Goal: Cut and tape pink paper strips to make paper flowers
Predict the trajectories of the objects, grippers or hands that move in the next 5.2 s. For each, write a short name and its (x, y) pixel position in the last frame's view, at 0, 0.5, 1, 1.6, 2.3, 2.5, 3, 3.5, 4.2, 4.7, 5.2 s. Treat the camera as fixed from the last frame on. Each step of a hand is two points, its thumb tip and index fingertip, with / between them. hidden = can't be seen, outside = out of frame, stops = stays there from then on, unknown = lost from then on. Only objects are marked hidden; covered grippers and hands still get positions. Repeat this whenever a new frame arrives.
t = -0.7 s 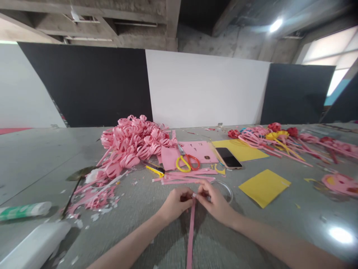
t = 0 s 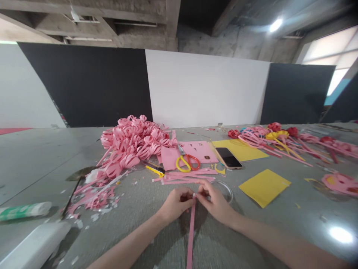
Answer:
long pink paper strip: (191, 230) (193, 233) (190, 231) (193, 232) (194, 233) (195, 232) (192, 230) (194, 229) (177, 234) stops
white tape roll: (220, 194) (221, 193) (221, 193) (222, 194) (221, 191) (221, 191) (221, 191) (221, 191) (216, 189) (202, 195) (201, 184)
left hand: (197, 200)/(196, 202) (196, 200)/(197, 202) (192, 196)/(195, 200) (190, 198)/(194, 203) (191, 201)/(192, 206) (191, 197)/(191, 202) (188, 188)/(184, 195) (188, 193)/(192, 196) (183, 194)/(189, 185) (205, 198)/(206, 193) (201, 197)/(203, 197)
right hand: (199, 194)/(195, 186) (200, 196)/(195, 186) (200, 198)/(195, 189) (199, 199)/(196, 200) (198, 203)/(198, 208) (198, 201)/(198, 206) (200, 200)/(197, 198) (202, 197)/(196, 191) (207, 194)/(194, 181) (207, 195)/(199, 178) (212, 178)/(202, 167)

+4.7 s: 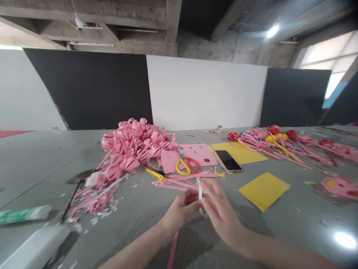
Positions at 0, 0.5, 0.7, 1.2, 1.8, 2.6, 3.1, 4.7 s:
long pink paper strip: (175, 242) (175, 242) (175, 242) (175, 242) (175, 242) (175, 242) (177, 238) (200, 204)
white tape roll: (201, 198) (200, 187) (200, 186) (199, 193) (194, 185) (216, 185) (227, 188) (227, 188)
yellow utility knife: (155, 173) (155, 173) (155, 173) (155, 173) (155, 173) (155, 173) (155, 173) (156, 163)
left hand: (205, 201)/(206, 196) (200, 200)/(203, 200) (199, 198)/(201, 198) (199, 200)/(203, 201) (192, 193)/(194, 193) (187, 198)/(195, 187) (175, 217)/(189, 218) (149, 166)/(155, 160)
right hand: (206, 198)/(198, 181) (212, 181)/(201, 170) (214, 173)/(204, 170) (212, 178)/(202, 167) (210, 179)/(202, 175) (215, 175)/(213, 174) (226, 174)/(224, 174) (194, 225)/(185, 214)

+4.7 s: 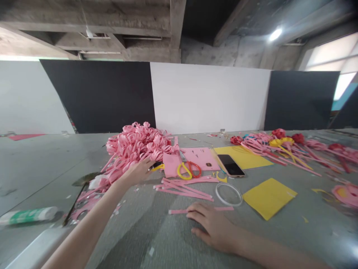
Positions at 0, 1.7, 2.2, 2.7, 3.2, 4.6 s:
long pink paper strip: (200, 210) (201, 211) (209, 216) (208, 217) (212, 215) (224, 219)
yellow utility knife: (157, 167) (147, 182) stops
small pink paper ring: hidden (154, 166) (182, 204) (179, 213) (178, 216) hidden
left hand: (151, 169)/(157, 164) (157, 164)/(155, 165) (183, 201)/(181, 202) (176, 210)/(181, 210) (178, 203)/(180, 206) (187, 215)/(189, 222)
right hand: (194, 232)/(186, 220) (195, 231)/(187, 220) (195, 220)/(191, 217) (194, 221)/(188, 216) (197, 218)/(194, 222) (195, 217)/(193, 220)

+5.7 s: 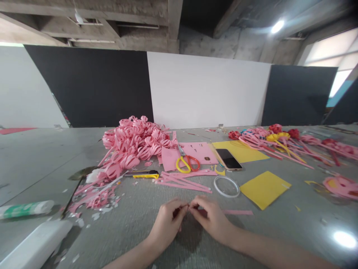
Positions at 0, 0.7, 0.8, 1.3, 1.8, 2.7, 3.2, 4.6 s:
long pink paper strip: (224, 212) (225, 213) (225, 212) (226, 215) (226, 214) (226, 215) (229, 214) (193, 213)
small pink paper ring: (177, 207) (177, 207) (177, 207) (177, 207) (177, 207) (177, 207) (177, 207) (187, 213)
left hand: (187, 205)/(190, 215) (187, 209)/(188, 215) (187, 210)/(188, 216) (189, 210)/(188, 217) (186, 206)/(187, 213) (185, 210)/(191, 213) (167, 191)/(167, 196) (172, 215)/(194, 219)

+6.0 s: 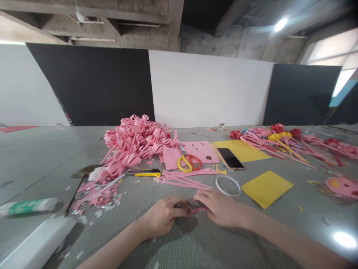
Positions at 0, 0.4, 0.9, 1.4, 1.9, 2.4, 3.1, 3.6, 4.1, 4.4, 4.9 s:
long pink paper strip: (200, 209) (211, 207) (212, 197) (227, 204) stops
long pink paper strip: hidden hidden hidden (187, 183) (189, 182) (196, 177) (193, 173) (196, 180) (198, 180) stops
left hand: (177, 214)/(193, 218) (189, 224)/(195, 214) (189, 221)/(194, 208) (188, 220)/(194, 216) (188, 219)/(193, 215) (187, 218)/(193, 215) (187, 216)/(193, 214) (187, 201)/(189, 209) (189, 199)/(189, 207) (189, 202)/(191, 210) (186, 202)/(190, 209)
right hand: (210, 210)/(194, 206) (219, 205)/(211, 208) (216, 189)/(218, 192) (205, 188)/(204, 191) (209, 183)/(205, 185) (219, 169)/(219, 162) (205, 180)/(208, 176) (192, 204)/(192, 196) (194, 202)/(191, 199) (195, 203)/(192, 206) (195, 204)/(192, 209)

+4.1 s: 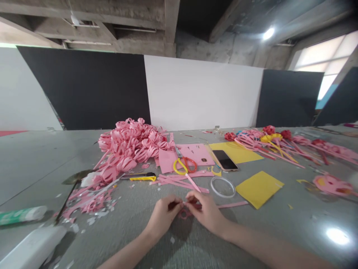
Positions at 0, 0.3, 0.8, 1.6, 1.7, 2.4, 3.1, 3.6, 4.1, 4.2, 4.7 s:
long pink paper strip: (193, 183) (193, 183) (194, 184) (202, 183) stops
left hand: (184, 202)/(184, 211) (184, 205)/(186, 213) (181, 206)/(185, 212) (181, 206)/(184, 209) (181, 205)/(185, 207) (181, 207)/(187, 211) (182, 207)/(186, 214) (181, 208)/(186, 213) (166, 198)/(168, 203) (162, 197)/(165, 200) (172, 193)/(173, 200)
right hand: (189, 205)/(186, 203) (190, 206)/(187, 209) (190, 207)/(187, 212) (189, 203)/(187, 208) (188, 204)/(187, 209) (188, 207)/(185, 213) (187, 207)/(186, 213) (188, 208)/(185, 212) (188, 203)/(184, 206) (188, 202)/(184, 205) (189, 200)/(185, 202)

